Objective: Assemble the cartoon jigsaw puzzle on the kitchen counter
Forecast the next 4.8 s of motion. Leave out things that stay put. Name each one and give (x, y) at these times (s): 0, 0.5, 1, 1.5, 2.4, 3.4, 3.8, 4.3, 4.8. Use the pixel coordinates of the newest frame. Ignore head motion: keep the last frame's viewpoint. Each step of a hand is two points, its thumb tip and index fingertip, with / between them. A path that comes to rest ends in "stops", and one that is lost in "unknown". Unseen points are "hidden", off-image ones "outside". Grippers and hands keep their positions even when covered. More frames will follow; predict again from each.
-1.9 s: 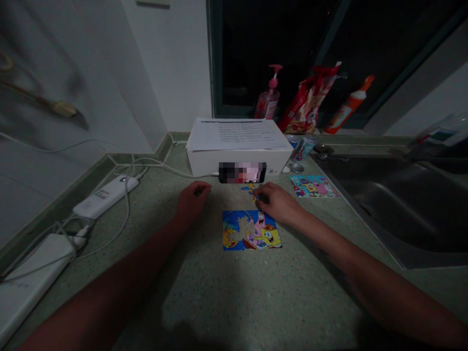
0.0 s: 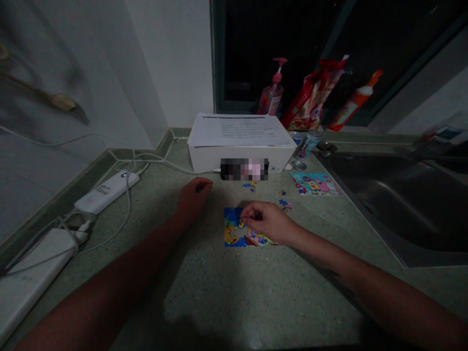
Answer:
left hand: (209, 185)/(211, 186) (210, 185)/(211, 186) (210, 185)/(211, 186) (209, 185)/(212, 185) (209, 186)/(212, 185) (227, 208)/(235, 206) (227, 210)/(235, 208) (228, 209)/(235, 207) (211, 185)/(214, 185)
right hand: (243, 223)/(240, 221) (241, 231)/(239, 232) (242, 232)/(239, 233) (241, 231)/(239, 233) (246, 227)/(242, 229) (248, 232)/(246, 238) (244, 233)/(241, 235) (245, 235)/(238, 233) (284, 193)/(276, 188)

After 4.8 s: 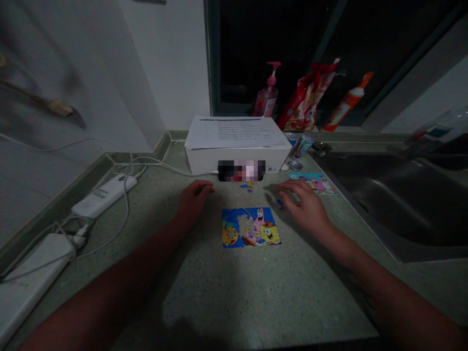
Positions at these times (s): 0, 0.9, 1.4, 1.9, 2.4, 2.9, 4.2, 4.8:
mostly yellow jigsaw piece: (250, 184) (250, 184) (250, 184) (250, 184) (250, 184) (247, 187) (244, 191) (240, 205)
left hand: (209, 186)/(212, 186) (211, 188)/(213, 188) (212, 188)/(215, 189) (212, 188)/(214, 189) (212, 188)/(215, 189) (215, 190)/(218, 191) (215, 190)/(218, 191) (222, 201)/(225, 200)
right hand: (281, 192)/(273, 188) (251, 194)/(248, 189) (249, 194)/(248, 190) (249, 197)/(246, 193) (249, 197)/(246, 192) (247, 198)/(244, 193) (247, 194)/(248, 193) (247, 206)/(244, 204)

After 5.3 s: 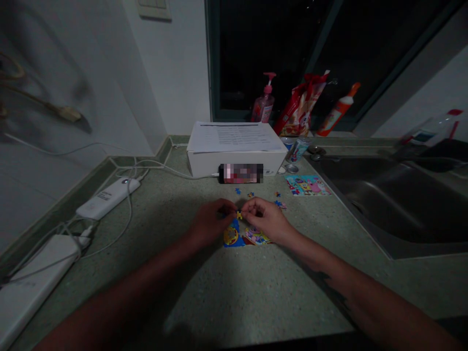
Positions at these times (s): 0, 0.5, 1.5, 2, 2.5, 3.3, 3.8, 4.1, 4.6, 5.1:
mostly yellow jigsaw piece: (239, 214) (238, 214) (240, 212) (235, 229) (233, 231) stops
left hand: (233, 215)/(235, 213) (234, 215)/(233, 214) (219, 199)/(220, 198) (212, 193)/(214, 192) stops
right hand: (242, 214)/(242, 214) (242, 219)/(239, 212) (245, 215)/(242, 210) (240, 234)/(236, 230) (236, 237)/(233, 231) (235, 237)/(231, 231) (240, 230)/(233, 229) (231, 238)/(229, 230) stops

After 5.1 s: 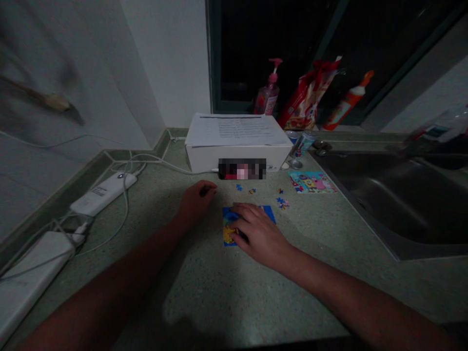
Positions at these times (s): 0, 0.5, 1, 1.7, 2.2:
right hand: (232, 234)/(229, 229) (230, 234)/(227, 231) (234, 231)/(231, 231) (272, 194)/(266, 196) (272, 197)/(267, 197)

